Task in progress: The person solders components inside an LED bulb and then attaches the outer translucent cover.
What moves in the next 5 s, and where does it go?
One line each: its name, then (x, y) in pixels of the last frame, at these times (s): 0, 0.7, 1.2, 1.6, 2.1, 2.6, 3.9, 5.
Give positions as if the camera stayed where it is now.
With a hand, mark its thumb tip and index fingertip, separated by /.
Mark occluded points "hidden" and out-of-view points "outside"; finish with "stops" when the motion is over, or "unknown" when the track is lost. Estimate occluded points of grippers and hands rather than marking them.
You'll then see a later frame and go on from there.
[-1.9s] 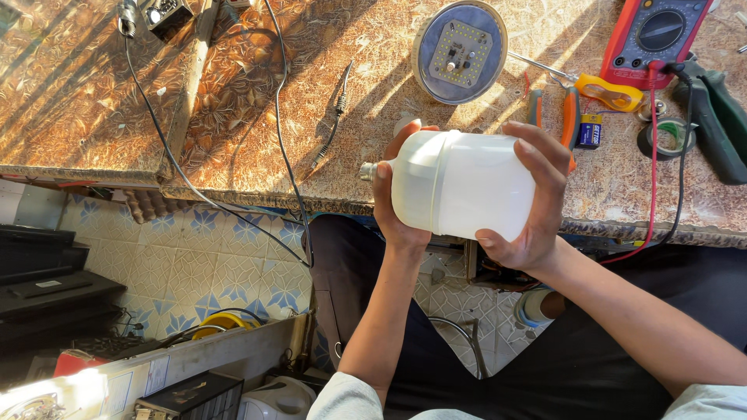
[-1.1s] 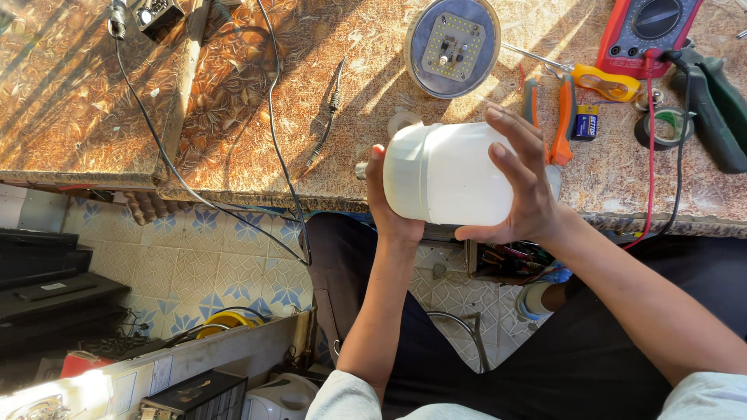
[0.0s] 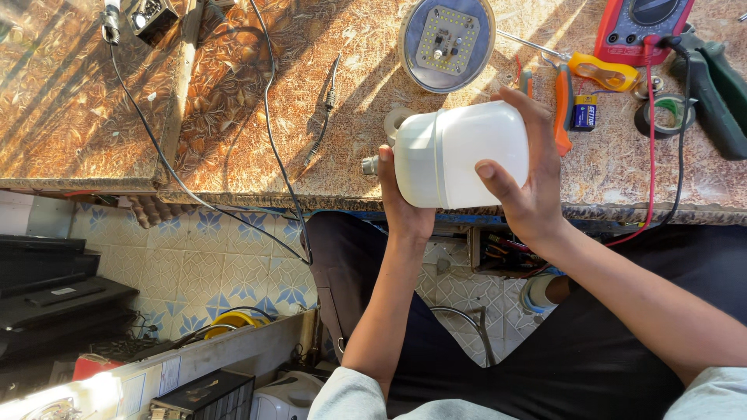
large white LED bulb: (458, 156) (461, 164) (464, 166) (467, 155) (435, 159) (440, 162) (436, 158) (457, 167)
left hand: (382, 150)/(410, 127) (381, 161)/(400, 132) (381, 165)/(404, 135) (409, 170)/(409, 117) (358, 155)/(390, 130) (368, 155)/(393, 149) (360, 158)/(384, 124) (385, 172)/(400, 134)
right hand: (486, 171)/(512, 89) (488, 185)/(516, 95) (491, 188)/(507, 101) (523, 123)/(507, 90) (433, 219)/(491, 103) (430, 216)/(483, 115) (440, 207)/(485, 101) (477, 161)/(493, 101)

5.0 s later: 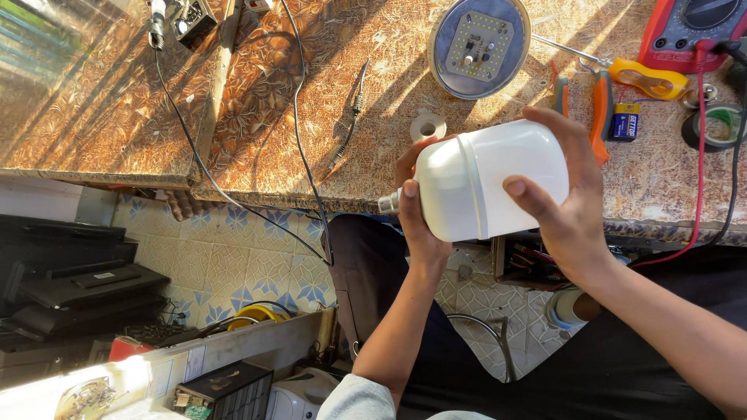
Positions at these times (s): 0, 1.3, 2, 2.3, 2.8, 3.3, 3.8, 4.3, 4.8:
large white LED bulb: (487, 182) (480, 177) (479, 192) (477, 188) (466, 183) (475, 188) (471, 182) (472, 179) (469, 187)
left hand: (412, 185)/(428, 146) (410, 175)/(428, 141) (405, 162)/(430, 141) (405, 168)/(424, 145) (393, 168)/(418, 143) (400, 166)/(427, 138) (403, 162)/(423, 141) (404, 153)/(425, 142) (403, 172)/(417, 150)
right hand: (509, 178)/(528, 115) (514, 155)/(508, 116) (501, 243)/(520, 157) (508, 227)/(518, 140) (494, 229)/(515, 125) (495, 242)/(523, 143) (495, 219)/(516, 131) (495, 217)/(515, 127) (508, 216)/(542, 141)

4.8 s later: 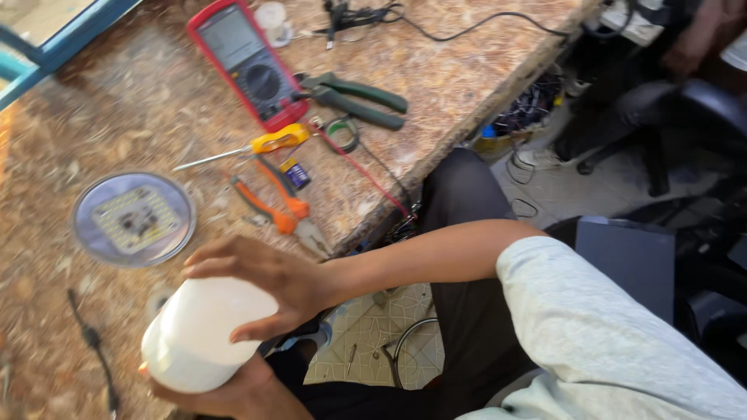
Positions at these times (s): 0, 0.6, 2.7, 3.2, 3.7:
large white LED bulb: (207, 333) (212, 334) (220, 313) (206, 331) (197, 297)
right hand: (236, 339)/(194, 275) (238, 340)/(199, 276) (233, 332)/(197, 274) (232, 323)/(192, 259) (223, 240)/(204, 217)

